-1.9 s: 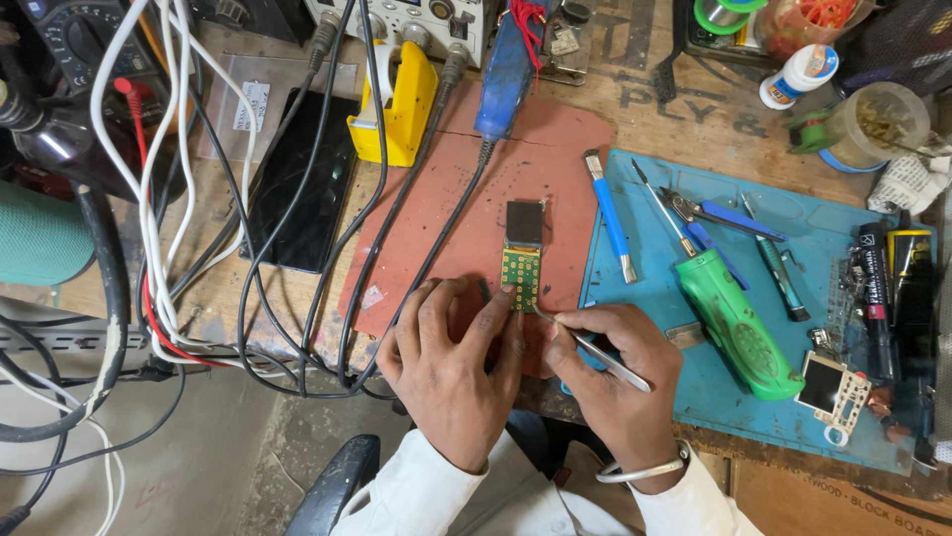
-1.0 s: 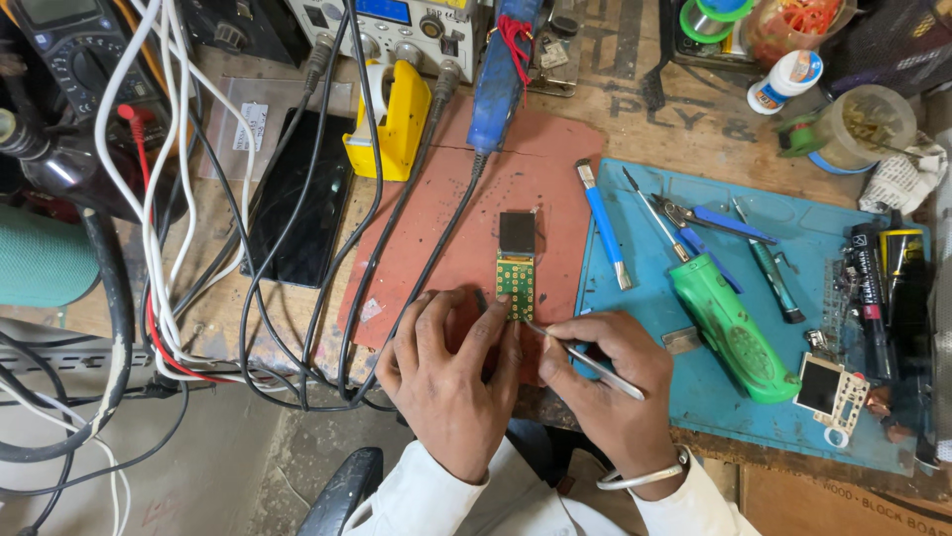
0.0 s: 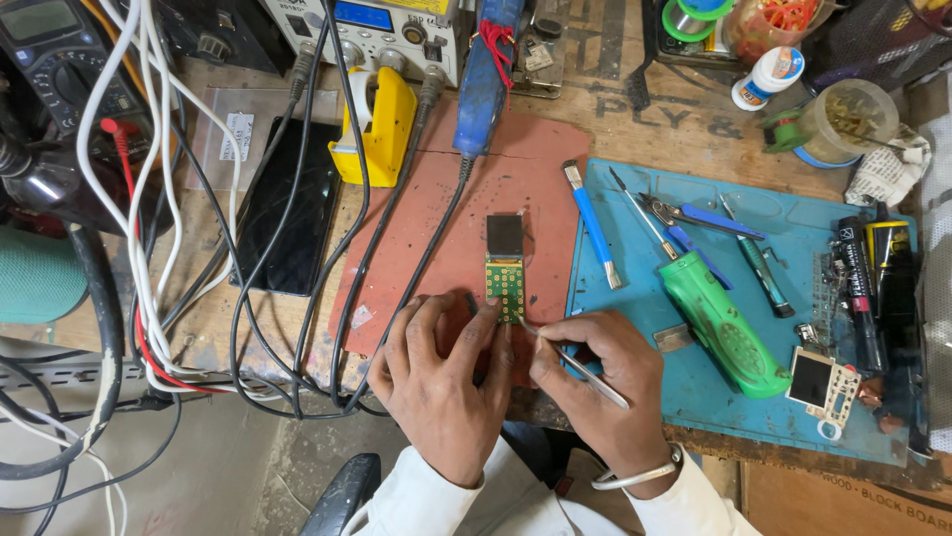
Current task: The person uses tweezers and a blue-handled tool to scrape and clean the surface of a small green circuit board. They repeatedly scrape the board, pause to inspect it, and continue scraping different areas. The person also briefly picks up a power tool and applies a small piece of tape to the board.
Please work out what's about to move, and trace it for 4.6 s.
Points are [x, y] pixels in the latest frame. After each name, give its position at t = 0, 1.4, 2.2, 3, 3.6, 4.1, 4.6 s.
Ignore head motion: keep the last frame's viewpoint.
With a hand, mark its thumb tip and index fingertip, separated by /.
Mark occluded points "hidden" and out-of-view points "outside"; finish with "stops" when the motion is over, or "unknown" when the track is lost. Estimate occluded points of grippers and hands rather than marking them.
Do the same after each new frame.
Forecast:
small green circuit board with attached screen: [504, 270] [498, 269] [498, 269] [501, 289] stops
curved metal tweezers: [579, 366] [577, 365] [575, 363] [569, 354] [579, 345] [577, 345] [576, 356]
left hand: [504, 333]/[488, 310] [498, 334]/[484, 307] [500, 334]/[485, 307] [524, 351]/[494, 326] [510, 354]/[471, 311] [508, 348]/[475, 303] [501, 345]/[468, 317]
right hand: [538, 354]/[550, 334] [531, 356]/[544, 339] [532, 357]/[544, 334] [543, 351]/[549, 312] [543, 343]/[548, 320] [544, 349]/[551, 321] [539, 354]/[547, 331]

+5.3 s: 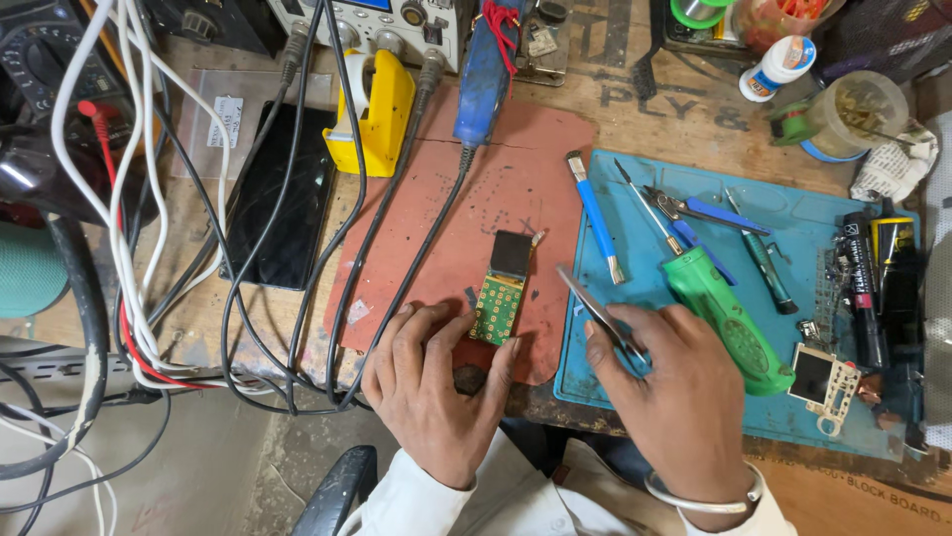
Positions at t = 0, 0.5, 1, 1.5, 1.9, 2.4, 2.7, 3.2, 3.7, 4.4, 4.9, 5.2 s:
small green circuit board with attached screen: [503, 286] [510, 282] [527, 294] stops
curved metal tweezers: [601, 317] [605, 298] stops
blue-handled scraper brush: [597, 217] [607, 204] [621, 339] [595, 377] [591, 383] [588, 379] [584, 393] [646, 371] [598, 386] [586, 394] [585, 385] [599, 364]
left hand: [510, 344]/[463, 315] [515, 339]/[471, 309] [513, 348]/[480, 305] [519, 353]/[483, 309] [514, 354]/[481, 309] [492, 377]/[478, 306] [490, 376]/[478, 307] [515, 352]/[480, 311] [521, 353]/[486, 315] [516, 356]/[486, 318] [502, 353]/[476, 317] [499, 351]/[474, 316]
right hand: [596, 338]/[615, 315] [617, 247]/[636, 236] [572, 335]/[582, 310] [552, 358]/[569, 334] [548, 362]/[565, 339] [552, 345]/[572, 328] [532, 377]/[547, 352] [603, 329]/[605, 329] [571, 369]/[559, 342] [543, 378]/[547, 338] [543, 366]/[549, 333] [545, 354]/[552, 311]

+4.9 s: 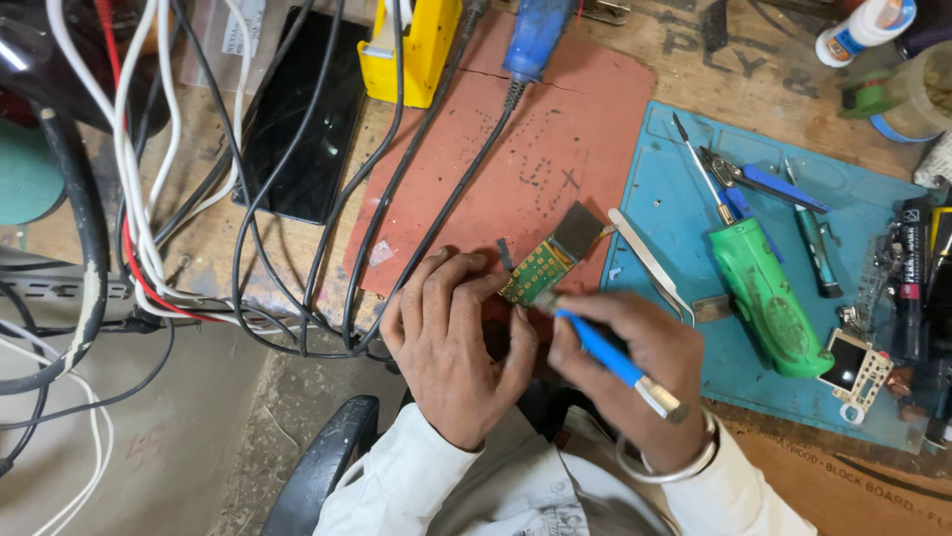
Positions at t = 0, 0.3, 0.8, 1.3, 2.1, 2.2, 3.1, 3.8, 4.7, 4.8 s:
blue-handled scraper brush: [607, 353] [624, 333] [604, 351] [591, 374] [619, 334] [585, 381] [587, 376] [593, 363] [609, 347] [614, 340]
right hand: [559, 331]/[569, 298] [563, 318]/[576, 275] [561, 323]/[571, 294] [547, 337]/[559, 303] [554, 308]/[571, 278] [542, 330]/[553, 300] [549, 330]/[556, 301] [553, 331]/[562, 300] [569, 316]/[578, 290] [557, 328]/[568, 295]

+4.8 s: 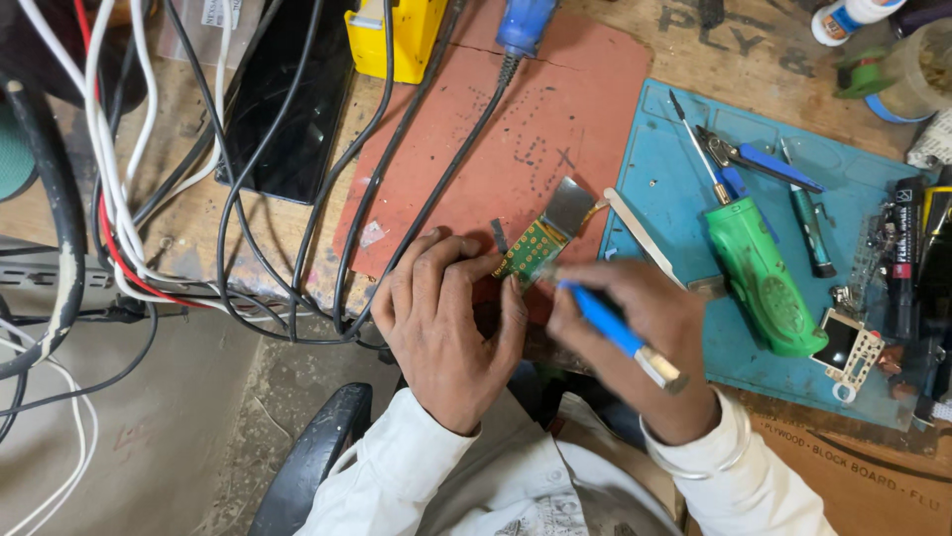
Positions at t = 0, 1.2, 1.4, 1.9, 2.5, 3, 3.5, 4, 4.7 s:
blue-handled scraper brush: [608, 325] [625, 305] [606, 342] [608, 335] [593, 347] [579, 367] [656, 314] [672, 296] [658, 199]
left hand: [513, 283]/[490, 255] [512, 284]/[489, 259] [511, 288]/[490, 261] [509, 290]/[487, 263] [512, 290]/[488, 261] [514, 287]/[488, 262] [510, 286]/[489, 259] [529, 304]/[485, 252] [530, 300]/[491, 249]
right hand: [551, 314]/[562, 280] [567, 294]/[578, 254] [553, 319]/[562, 281] [547, 332]/[553, 290] [553, 323]/[560, 290] [528, 321]/[539, 290] [607, 284]/[620, 250] [606, 306]/[612, 284] [633, 261]/[655, 242]

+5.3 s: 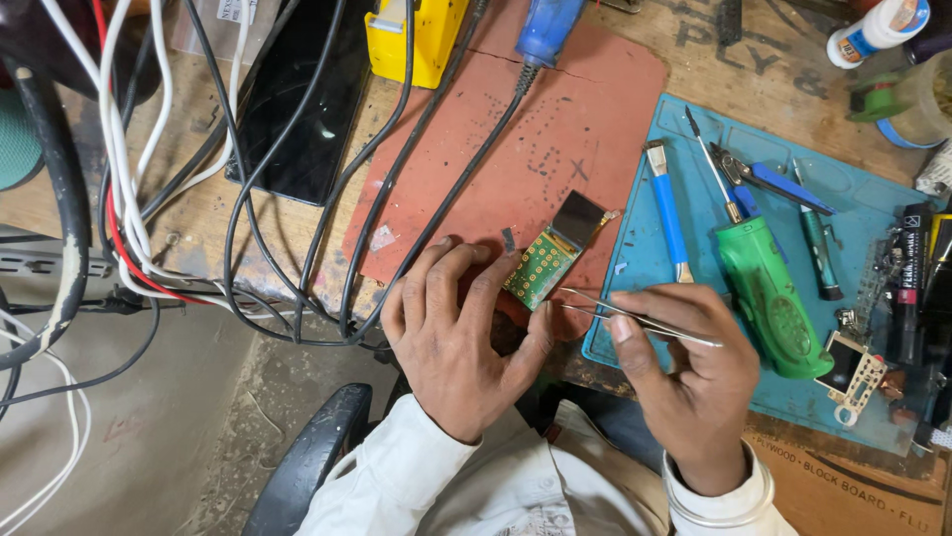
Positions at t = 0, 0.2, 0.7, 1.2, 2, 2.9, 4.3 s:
right hand: [621, 321]/[628, 289] [590, 326]/[600, 293] [578, 304]/[591, 285] [579, 304]/[594, 287] [579, 305]/[590, 291] [580, 313]/[591, 291] [569, 319]/[581, 303]

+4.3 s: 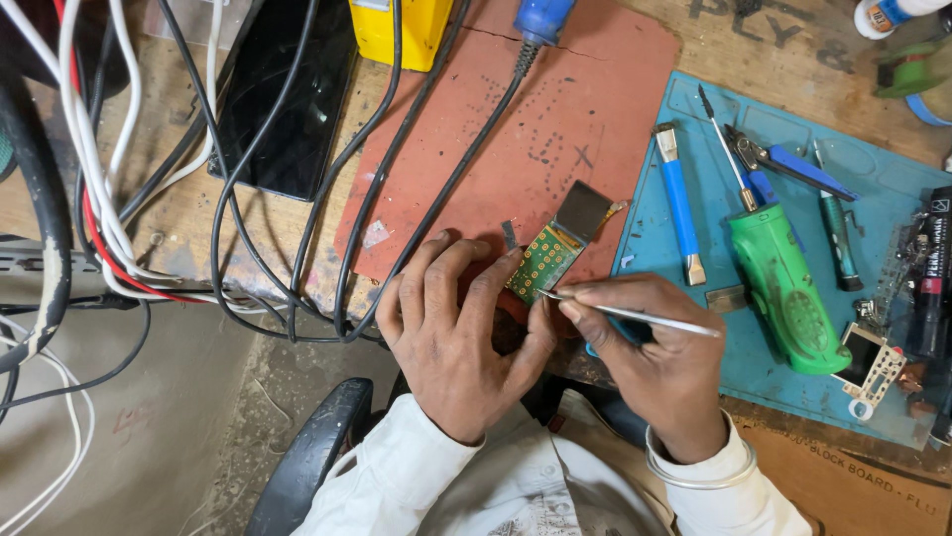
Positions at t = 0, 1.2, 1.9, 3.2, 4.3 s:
curved metal tweezers: [632, 314] [640, 295] [609, 299] [561, 349] hidden
left hand: [540, 303]/[512, 253] [537, 300]/[507, 249] [535, 300]/[500, 257] [546, 327]/[503, 259] [531, 310]/[495, 255]
right hand: [574, 310]/[586, 293] [583, 284]/[598, 271] [592, 302]/[586, 266] [559, 364]/[533, 288] [622, 282]/[674, 196]

